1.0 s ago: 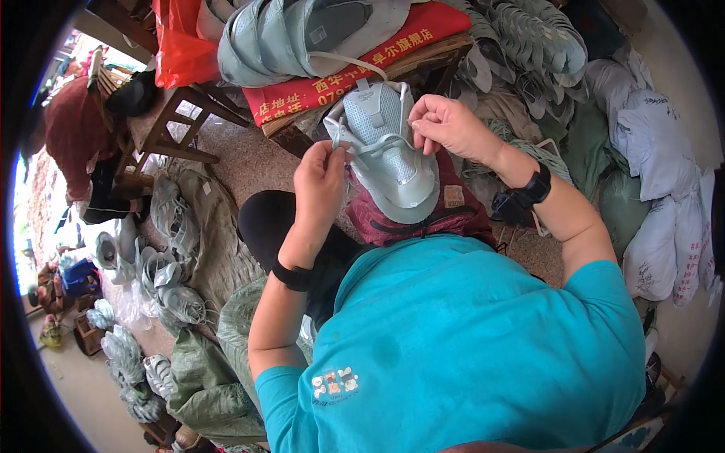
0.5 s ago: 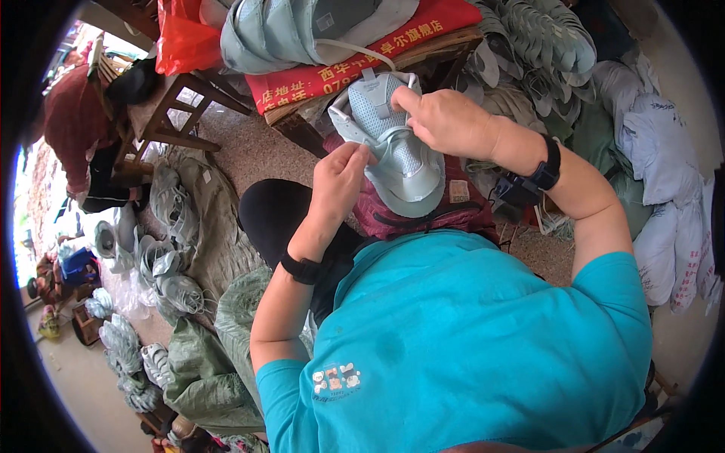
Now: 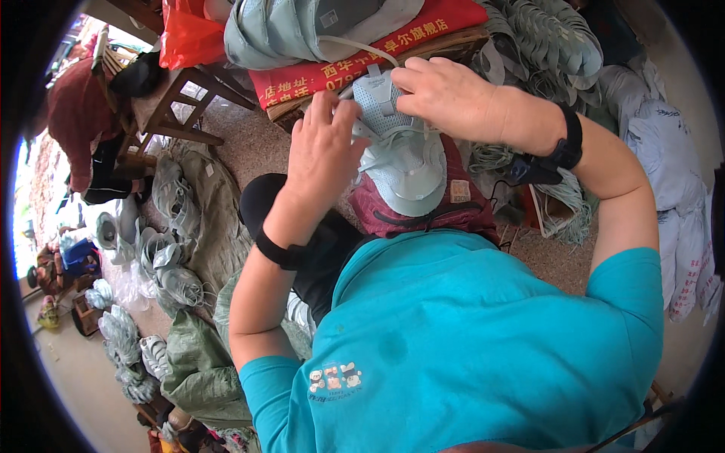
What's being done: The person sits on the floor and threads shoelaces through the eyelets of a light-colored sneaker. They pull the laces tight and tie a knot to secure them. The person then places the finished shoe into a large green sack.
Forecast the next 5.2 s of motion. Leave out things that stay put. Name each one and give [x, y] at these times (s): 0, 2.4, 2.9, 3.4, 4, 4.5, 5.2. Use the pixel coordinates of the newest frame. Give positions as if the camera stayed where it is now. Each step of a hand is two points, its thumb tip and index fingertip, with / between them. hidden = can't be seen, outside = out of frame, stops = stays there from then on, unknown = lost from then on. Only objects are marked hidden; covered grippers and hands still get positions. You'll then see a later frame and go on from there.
pale blue sneaker upper with laces: [400, 152] [401, 167] [391, 150] stops
pale blue shoelace: [392, 135] [386, 52] [353, 123] [358, 124] [390, 123] [384, 128] [387, 131]
left hand: [365, 139]/[359, 123] [376, 110]/[401, 103] [202, 129]/[217, 120] [200, 130]/[216, 116] [141, 182]/[146, 173] [266, 133]/[278, 125] [354, 139]/[363, 155]

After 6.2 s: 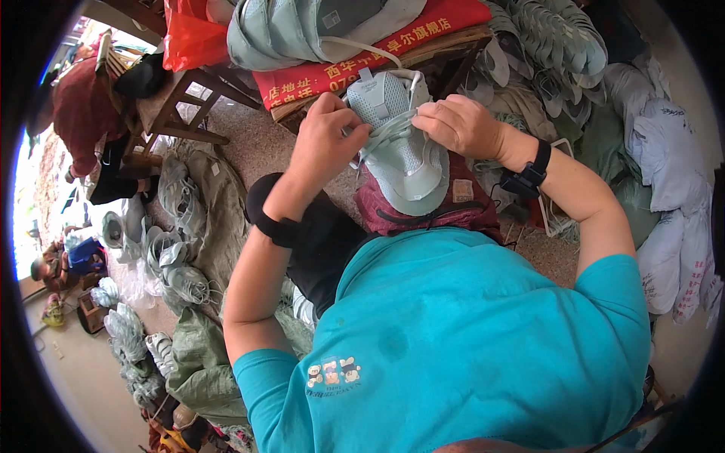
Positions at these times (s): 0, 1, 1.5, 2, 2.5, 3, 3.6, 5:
pale blue shoelace: [389, 130] [387, 129] [390, 127] [384, 133] [352, 132] [373, 126] [321, 96] [391, 131]
left hand: [365, 127]/[356, 126] [356, 146]/[354, 143] [345, 131]/[336, 119] [347, 128]/[339, 123] [241, 104]/[268, 95] [343, 131]/[345, 122] [380, 121]/[371, 117] [366, 122]/[361, 112]
right hand: [434, 127]/[421, 121] [422, 109]/[418, 96] [387, 89]/[391, 95] [397, 108]/[397, 105] [378, 112]/[373, 104] [267, 97]/[271, 99] [128, 66]/[140, 56] [403, 102]/[406, 100]

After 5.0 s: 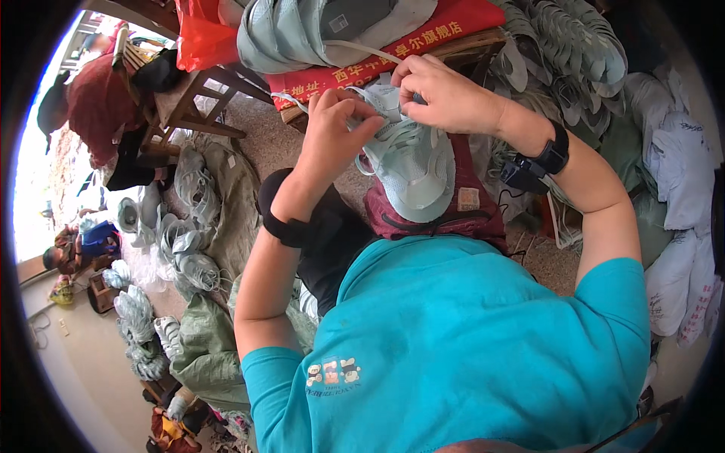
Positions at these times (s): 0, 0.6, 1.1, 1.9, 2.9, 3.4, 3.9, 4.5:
left hand: [373, 126]/[370, 116] [386, 123]/[379, 116] [344, 100]/[353, 96] [365, 143]/[361, 130] [233, 127]/[248, 138] [278, 133]/[293, 130] [356, 131]/[370, 145] [365, 139]/[374, 157]
right hand: [411, 107]/[414, 105] [413, 105]/[417, 101] [506, 8]/[501, 12] [534, 1]/outside [620, 7]/[616, 14] [446, 83]/[443, 82] [431, 109]/[432, 112] [424, 105]/[422, 95]

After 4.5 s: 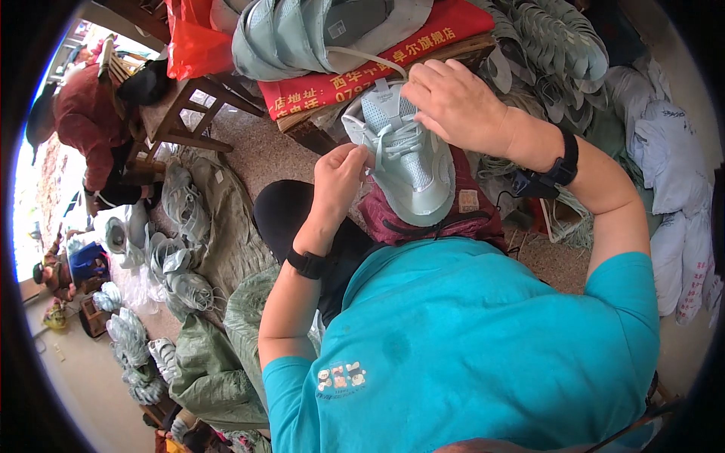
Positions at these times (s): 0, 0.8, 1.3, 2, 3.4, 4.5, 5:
pale blue shoelace: [397, 138] [395, 138] [401, 135] [399, 136] [377, 139] [398, 129] [399, 129]
left hand: [364, 146]/[373, 164] [364, 135]/[361, 119] [369, 123]/[360, 123] [349, 93]/[358, 98] [275, 57]/[310, 52] [345, 138]/[345, 147] [354, 130]/[352, 149]
right hand: [421, 110]/[420, 100] [411, 118]/[420, 109] [445, 112]/[443, 103] [431, 117]/[425, 100] [345, 81]/[346, 75] [449, 78]/[439, 79] [429, 93]/[426, 85]

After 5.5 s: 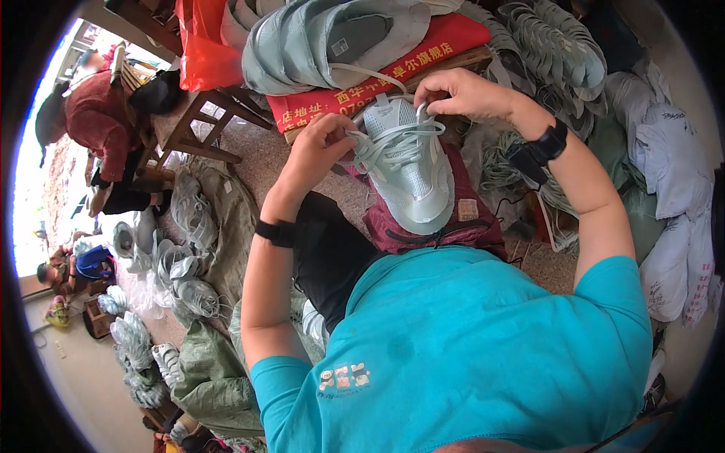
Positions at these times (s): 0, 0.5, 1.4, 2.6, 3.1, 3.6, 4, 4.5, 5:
pale blue sneaker upper with laces: [408, 165] [409, 166] [476, 167] [456, 79] [442, 80] [440, 79] [436, 75] [399, 38] [392, 5]
pale blue shoelace: [400, 142] [401, 142] [477, 185] hidden hidden hidden hidden hidden hidden
stack of nested pale blue sneaker uppers: [322, 49] [322, 49] [322, 49] [322, 49] [322, 49] [322, 49] [322, 49] [318, 43] [320, 30]
left hand: [354, 143]/[353, 128] [362, 128]/[363, 136] [438, 148]/[443, 97] [382, 85]/[393, 85] [385, 81]/[383, 86] [397, 85]/[385, 82] [388, 84]/[379, 73] [253, 88]/[233, 85] [291, 82]/[251, 73]
right hand: [431, 114]/[420, 106] [416, 115]/[425, 111] [517, 84]/[478, 101] [406, 70]/[400, 89] [399, 90]/[385, 76] [405, 87]/[387, 88] [391, 113]/[397, 101] [364, 99]/[365, 76] [366, 62]/[365, 48]

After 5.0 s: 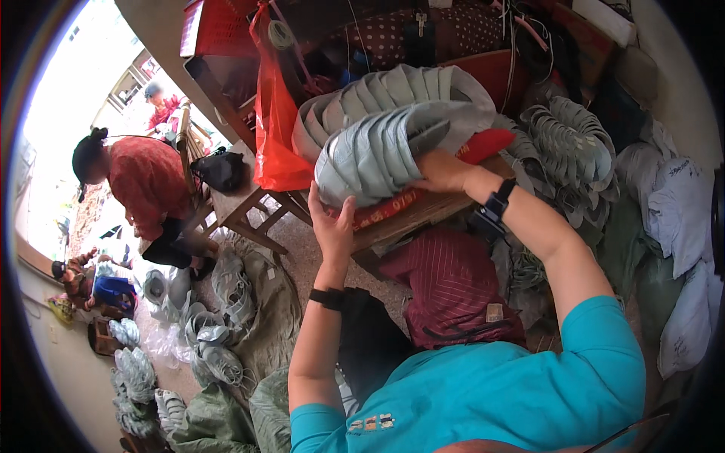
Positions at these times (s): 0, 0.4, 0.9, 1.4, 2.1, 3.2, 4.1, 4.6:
pale blue sneaker upper with laces: [433, 134] [436, 147] [445, 147] stops
stack of nested pale blue sneaker uppers: [374, 153] [377, 158] [386, 160] stops
unlaced pale blue sneaker upper: hidden hidden [356, 396] [357, 392] [293, 380] [443, 264] [367, 268] [457, 302]
small bunch of pale blue sneaker uppers: hidden hidden [361, 402] [360, 398] [306, 388] [384, 323] [394, 346] hidden
left hand: [348, 198]/[314, 183] [330, 230]/[312, 213] [322, 386]/[323, 387] [365, 400]/[342, 380] [304, 381]/[269, 382] [378, 320]/[343, 305] [404, 334]/[407, 323] [389, 282]/[398, 260]
right hand: [411, 184]/[409, 170] [417, 201]/[422, 179] [489, 158]/[482, 156] [512, 170]/[508, 167] [472, 197]/[463, 181] [477, 242]/[464, 244] [405, 253]/[381, 248] [476, 252]/[463, 257]

